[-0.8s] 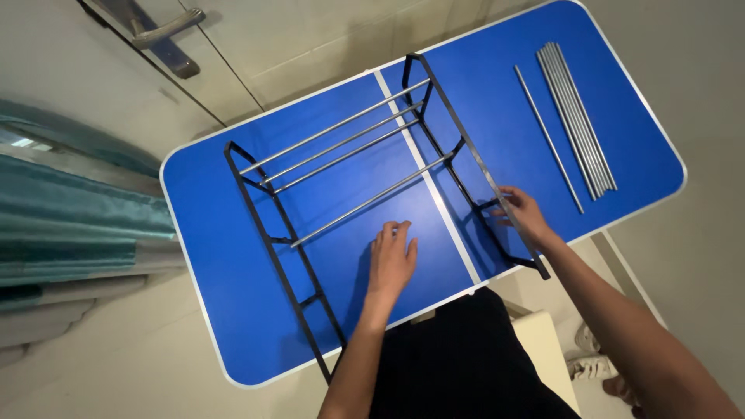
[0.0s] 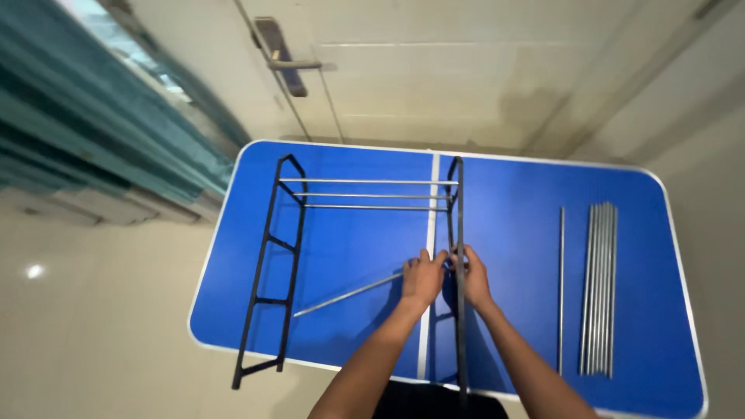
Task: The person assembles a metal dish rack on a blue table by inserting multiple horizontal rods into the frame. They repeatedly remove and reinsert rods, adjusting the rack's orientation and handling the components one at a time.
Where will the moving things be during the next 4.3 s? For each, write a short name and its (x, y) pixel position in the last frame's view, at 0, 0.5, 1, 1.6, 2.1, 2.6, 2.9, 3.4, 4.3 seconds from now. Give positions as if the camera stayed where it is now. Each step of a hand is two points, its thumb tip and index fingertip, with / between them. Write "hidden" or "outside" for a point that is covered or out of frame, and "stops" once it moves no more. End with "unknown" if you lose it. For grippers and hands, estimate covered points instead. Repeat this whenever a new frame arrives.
black-sided metal rack frame: (363, 250) (363, 264) (366, 273) (371, 274) (371, 274) (370, 270) (369, 268) (372, 269) (380, 278)
silver metal rod: (372, 286) (378, 313) (388, 324) (406, 301) (440, 285) (551, 316) (551, 307) (562, 295) (584, 283)
silver metal rod: (561, 291) (561, 291) (561, 291) (561, 291) (561, 291) (561, 291) (561, 291) (567, 276) (590, 275)
left hand: (441, 272)/(443, 256) (436, 276)/(442, 264) (427, 281)/(432, 291) (433, 267)/(444, 269) (407, 249)/(432, 240) (505, 317)/(501, 283) (499, 319)/(500, 292) (498, 316)/(500, 296) (518, 310)/(513, 284)
right hand: (452, 256)/(452, 251) (456, 256)/(452, 255) (456, 263)/(450, 258) (495, 269)/(499, 250) (496, 345)/(481, 330) (552, 336)/(555, 331) (544, 326)/(554, 321) (554, 321)/(597, 304) (565, 320)/(598, 310)

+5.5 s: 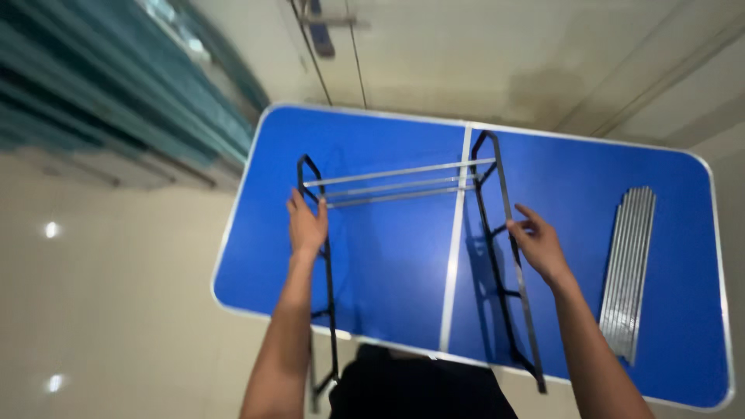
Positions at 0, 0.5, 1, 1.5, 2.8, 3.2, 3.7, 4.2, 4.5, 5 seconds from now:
black-sided metal rack frame: (410, 239) (393, 165) (405, 140) (394, 138) (381, 139) (384, 144) (353, 149) (341, 156) (338, 152) (339, 159)
silver metal rod: (399, 172) (415, 122) (416, 171) (389, 171) (368, 174) (382, 185) (365, 195) (304, 187) (306, 192) (322, 215)
left hand: (318, 198)/(293, 186) (247, 141)/(245, 120) (265, 151)/(253, 129) (251, 165)/(243, 145) (248, 190)/(234, 164) (234, 184)/(216, 163) (206, 192)/(163, 185) (388, 223)/(408, 207) (445, 223)/(470, 203) (472, 230)/(476, 214)
right hand: (512, 226)/(517, 210) (528, 227)/(540, 210) (512, 236)/(534, 224) (353, 195)/(350, 181) (245, 199)/(241, 185) (454, 194)/(459, 180) (513, 199)/(533, 181) (484, 219)/(507, 198) (480, 226)/(501, 207) (493, 226)/(512, 210)

